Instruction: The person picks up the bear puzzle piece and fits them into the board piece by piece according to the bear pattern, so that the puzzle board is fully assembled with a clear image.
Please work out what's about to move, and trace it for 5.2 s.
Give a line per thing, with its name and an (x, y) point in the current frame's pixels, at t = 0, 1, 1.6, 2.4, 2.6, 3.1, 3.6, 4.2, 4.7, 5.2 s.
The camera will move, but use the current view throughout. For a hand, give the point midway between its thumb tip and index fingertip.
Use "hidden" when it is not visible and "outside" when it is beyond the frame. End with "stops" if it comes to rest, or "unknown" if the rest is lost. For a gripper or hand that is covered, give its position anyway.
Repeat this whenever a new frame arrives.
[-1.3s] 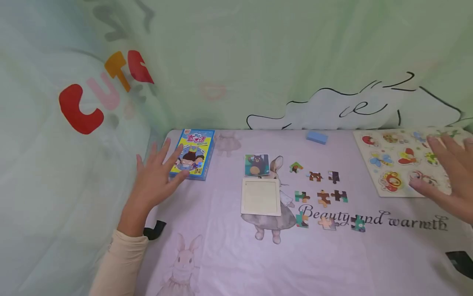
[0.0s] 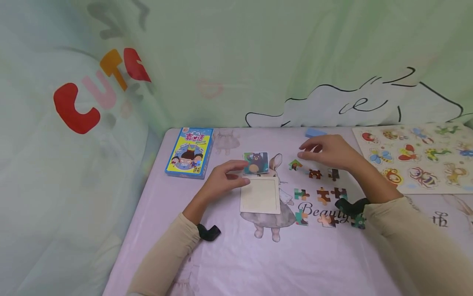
green corner puzzle piece: (295, 164) (294, 165) (295, 165) (296, 163) (292, 163) (275, 171) (261, 173) (260, 174) (249, 179) (249, 181)
left hand: (260, 173) (258, 185) stops
right hand: (310, 154) (302, 164) (305, 165) (305, 163) (302, 162) (284, 167) (271, 170) (270, 171) (261, 174) (261, 177)

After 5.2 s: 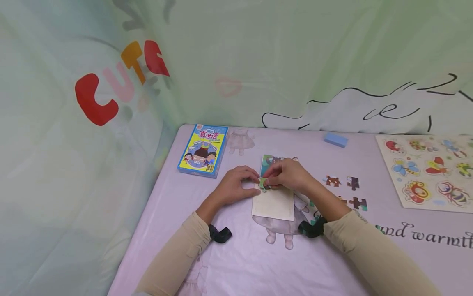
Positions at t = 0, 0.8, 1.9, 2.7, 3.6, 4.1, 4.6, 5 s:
right hand: (275, 181) (274, 182) (276, 184) (295, 192) (296, 191) (296, 191) (308, 182) (326, 172)

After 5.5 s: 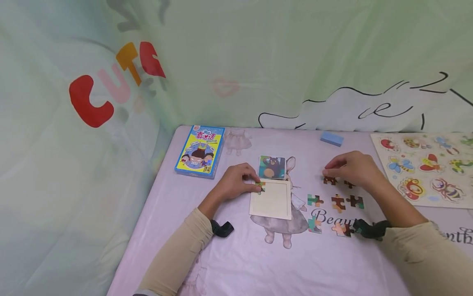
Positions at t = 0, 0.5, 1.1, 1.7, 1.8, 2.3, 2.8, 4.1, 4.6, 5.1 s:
brown bear-face puzzle piece: (330, 180) (329, 179) (328, 180) (328, 177) (327, 176) (313, 179) (302, 180) (274, 186) (270, 187) (268, 187)
right hand: (335, 172) (339, 177) (340, 178) (341, 177) (340, 176) (326, 177) (315, 177) (291, 184) (287, 184) (284, 185)

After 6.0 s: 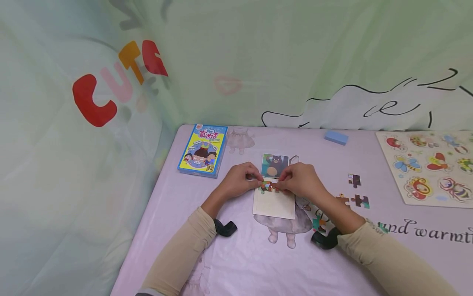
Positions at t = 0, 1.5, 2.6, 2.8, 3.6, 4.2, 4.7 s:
right hand: (289, 185) (294, 188) (293, 189) (293, 189) (299, 184) (334, 166) (359, 168)

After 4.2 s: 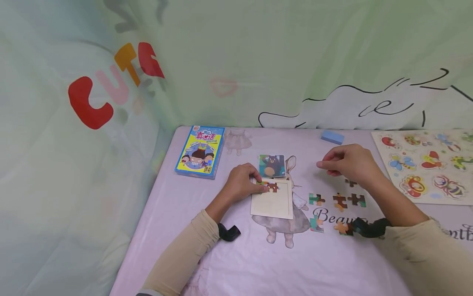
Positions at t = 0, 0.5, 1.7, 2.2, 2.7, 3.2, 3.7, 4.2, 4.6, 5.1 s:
dark purple corner puzzle piece: (351, 182) (351, 182) (351, 179) (351, 179) (351, 178) (348, 178) (333, 180) (316, 181) (306, 183) (294, 185)
right hand: (330, 165) (355, 167) (358, 178) (357, 178) (358, 178) (354, 177) (339, 177) (321, 178) (312, 180) (304, 181)

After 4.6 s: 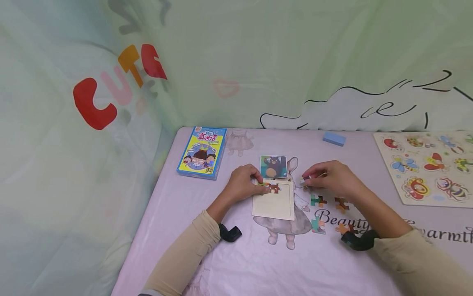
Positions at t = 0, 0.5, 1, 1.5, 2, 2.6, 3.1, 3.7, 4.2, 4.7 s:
dark purple corner puzzle piece: (307, 184) (295, 187) (287, 189) stops
left hand: (276, 186) (276, 187) (276, 187) (276, 186) (275, 187) (276, 186) (280, 188) (285, 185) (285, 188) (285, 190)
right hand: (313, 181) (306, 183) (300, 186) (297, 187) (296, 186) (298, 187) stops

